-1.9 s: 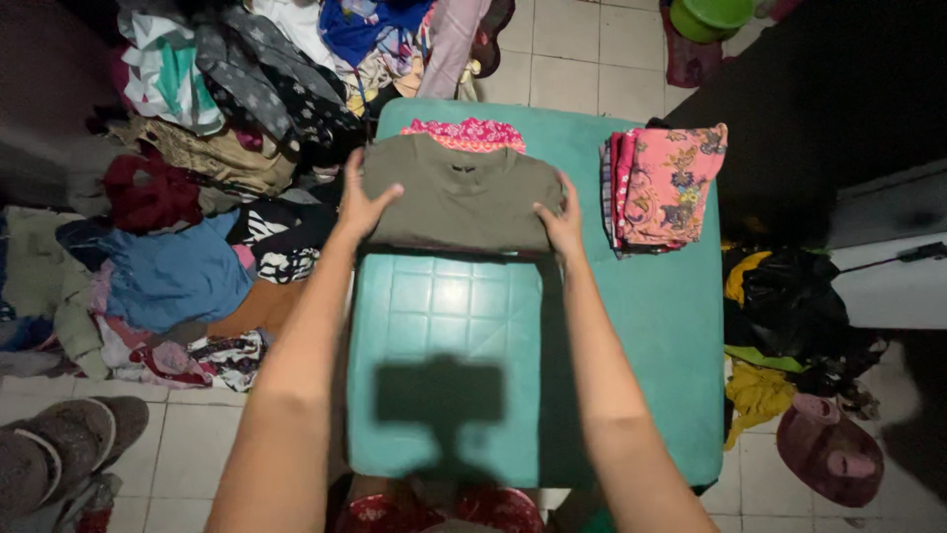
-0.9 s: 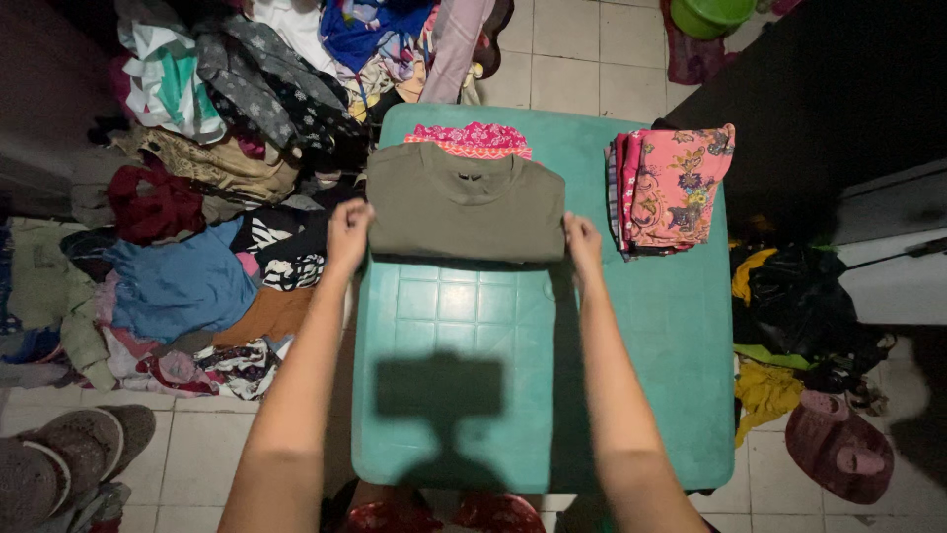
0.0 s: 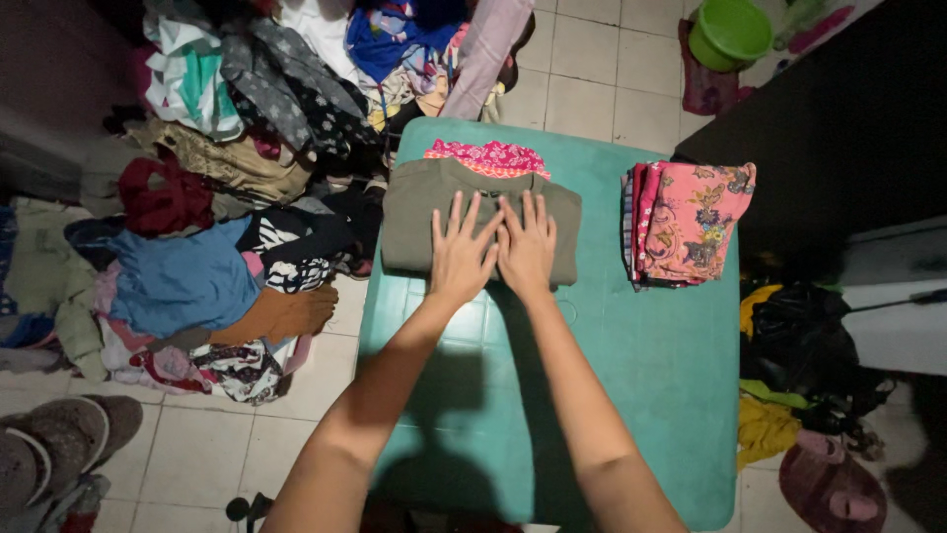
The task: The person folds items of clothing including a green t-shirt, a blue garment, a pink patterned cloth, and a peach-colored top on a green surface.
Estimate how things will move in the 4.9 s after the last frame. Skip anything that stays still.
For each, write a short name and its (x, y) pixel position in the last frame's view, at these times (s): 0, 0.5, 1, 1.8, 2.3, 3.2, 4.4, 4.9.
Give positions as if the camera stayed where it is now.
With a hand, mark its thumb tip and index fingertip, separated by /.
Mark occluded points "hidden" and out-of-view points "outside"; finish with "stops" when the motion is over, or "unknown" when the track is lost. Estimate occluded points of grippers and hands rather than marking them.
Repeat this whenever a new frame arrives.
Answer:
blue satin camisole: (184, 278) (184, 278) (184, 278) (184, 278) (182, 290) (198, 285) (287, 486) outside
left hand: (499, 248)/(494, 210) (452, 273)/(460, 208) (327, 377)/(318, 363) (190, 315)/(175, 316) (208, 311)/(182, 310) (218, 311)/(210, 322) outside/(311, 502) outside
right hand: (502, 229)/(508, 200) (531, 234)/(546, 199) (364, 367)/(360, 341) (310, 389)/(304, 377) (288, 394)/(279, 385) (290, 394)/(280, 382) (361, 420)/(352, 390) outside

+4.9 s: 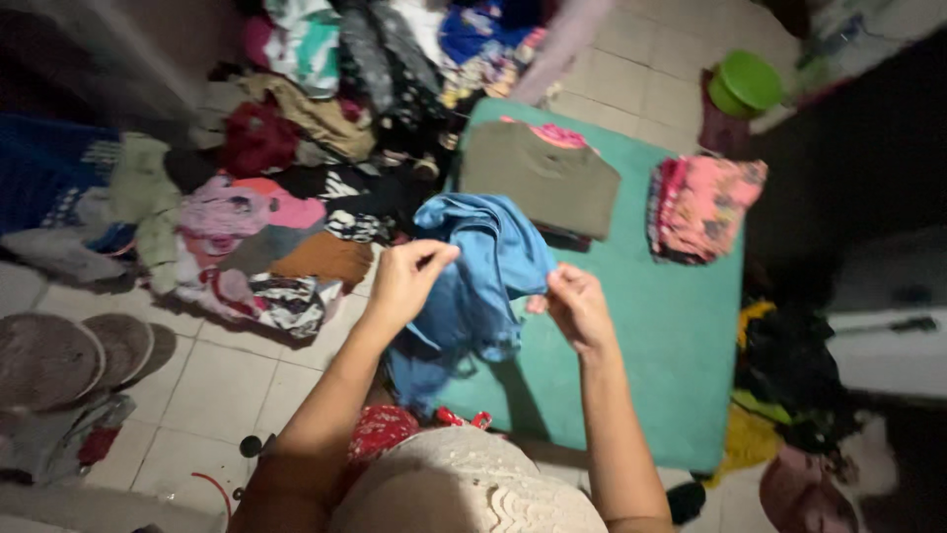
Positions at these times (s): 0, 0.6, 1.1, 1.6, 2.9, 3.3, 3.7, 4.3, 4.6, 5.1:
blue satin camisole: (473, 281) (553, 307) (539, 316) (585, 328) (558, 330) (558, 328) (566, 324) (559, 334) (536, 312) (596, 364)
left hand: (450, 255)/(447, 254) (544, 273)/(545, 283) (534, 289)/(532, 293) (509, 323)/(492, 280) (520, 258)/(523, 276) (532, 269)/(552, 283) (522, 251)/(532, 265) (539, 287)/(552, 289) (469, 247)/(500, 239) (657, 425)/(666, 433)
right hand: (553, 276)/(545, 281) (678, 292)/(682, 287) (617, 310)/(617, 309) (707, 298)/(702, 304) (621, 296)/(617, 310) (594, 305)/(597, 304) (631, 293)/(628, 294) (588, 310)/(592, 299) (608, 359)/(606, 349) (549, 345)/(544, 332)

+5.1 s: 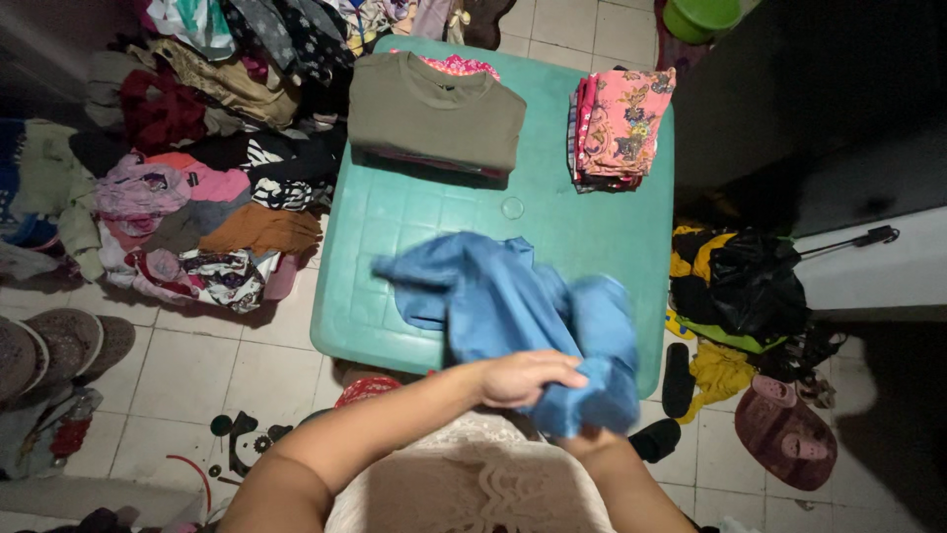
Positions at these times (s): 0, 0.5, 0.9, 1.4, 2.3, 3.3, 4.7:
blue satin camisole: (518, 318) (506, 279) (527, 317) (466, 255) (550, 296) (479, 246) (478, 288)
left hand: (575, 371)/(588, 378) (504, 281)/(501, 269) (522, 295)/(529, 295) (260, 210)/(258, 208) (424, 340)/(411, 321) (287, 299)/(283, 274) (353, 271)/(349, 271)
right hand: (474, 306)/(469, 294) (493, 300)/(488, 289) (462, 277)/(455, 268) (652, 247)/(655, 236) (720, 249)/(728, 243) (718, 310)/(721, 300) (612, 296)/(609, 303)

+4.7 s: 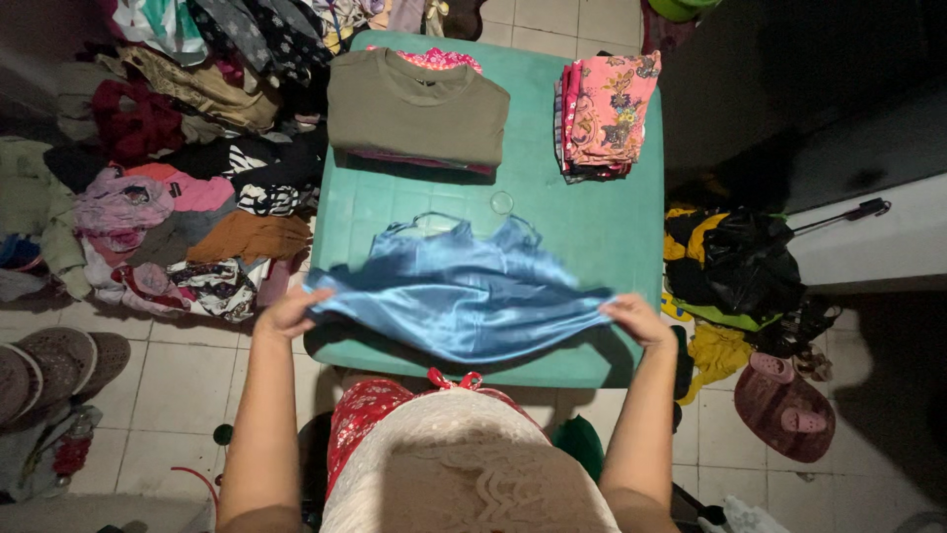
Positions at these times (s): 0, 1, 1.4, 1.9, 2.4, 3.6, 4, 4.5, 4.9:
blue satin camisole: (466, 293) (467, 200) (468, 182) (472, 227) (481, 178) (491, 208) (479, 224) (466, 222) (446, 217)
left hand: (339, 281)/(336, 280) (295, 123)/(315, 132) (300, 149)/(315, 125) (349, 184)/(353, 189) (300, 95)/(322, 107) (310, 138)/(314, 138) (312, 168)/(320, 176) (285, 162)/(296, 168) (229, 151)/(244, 163)
right hand: (601, 295)/(600, 303) (647, 163)/(631, 158) (650, 178)/(646, 163) (602, 207)/(595, 205) (677, 153)/(658, 150) (676, 188)/(669, 180) (656, 201)/(642, 199) (647, 223)/(636, 216) (641, 236)/(643, 219)

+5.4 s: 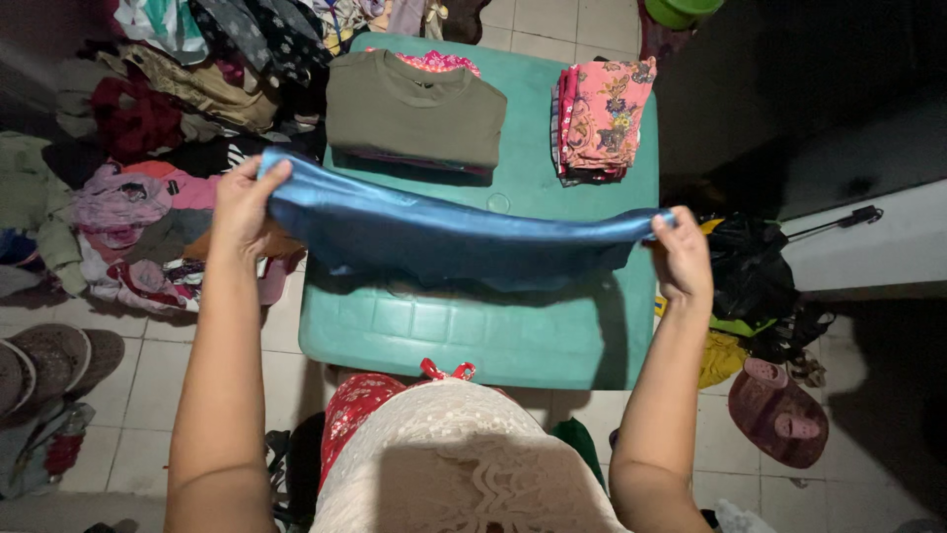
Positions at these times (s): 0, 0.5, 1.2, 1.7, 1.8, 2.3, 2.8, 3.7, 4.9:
blue satin camisole: (459, 240) (471, 190) (469, 207) (461, 267) (466, 281) (496, 276) (507, 294) (519, 318) (515, 268)
left hand: (285, 165)/(286, 161) (266, 127)/(282, 131) (258, 154)/(275, 157) (156, 242)/(174, 231) (216, 215)/(207, 201) (492, 290)/(489, 273) (512, 312)/(510, 281) (515, 333)/(517, 307) (429, 193)/(425, 190)
right hand: (656, 219)/(665, 222) (688, 190)/(704, 181) (683, 204)/(694, 190) (755, 269)/(762, 272) (747, 256)/(749, 258) (528, 270)/(531, 271) (520, 279)/(519, 275) (563, 304)/(560, 303) (629, 244)/(625, 237)

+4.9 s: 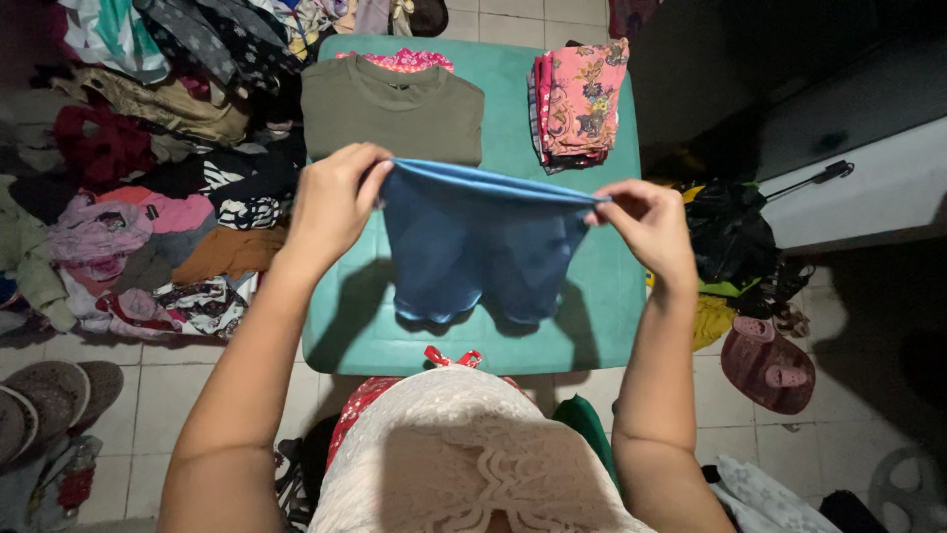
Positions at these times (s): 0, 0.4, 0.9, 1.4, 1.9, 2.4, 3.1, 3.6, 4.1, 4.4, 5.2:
blue satin camisole: (485, 237) (495, 184) (477, 270) (483, 240) (478, 239) (487, 241) (433, 108) (425, 80) (410, 59) stops
left hand: (389, 163)/(385, 161) (406, 204)/(407, 195) (413, 319)/(410, 319) (427, 206)/(422, 200) (427, 223)/(399, 222) (439, 218)/(437, 231) (364, 81)/(364, 105) (363, 57)/(357, 63) (382, 50)/(364, 31) (416, 79)/(399, 48) (395, 190)/(392, 187)
right hand: (600, 204)/(596, 197) (592, 233)/(585, 222) (536, 327)/(532, 321) (548, 222)/(548, 213) (522, 231)/(563, 228) (532, 223)/(538, 230) (493, 86)/(493, 100) (487, 51)/(491, 64) (469, 34)/(477, 14) (430, 82)/(430, 53) (453, 175)/(449, 165)

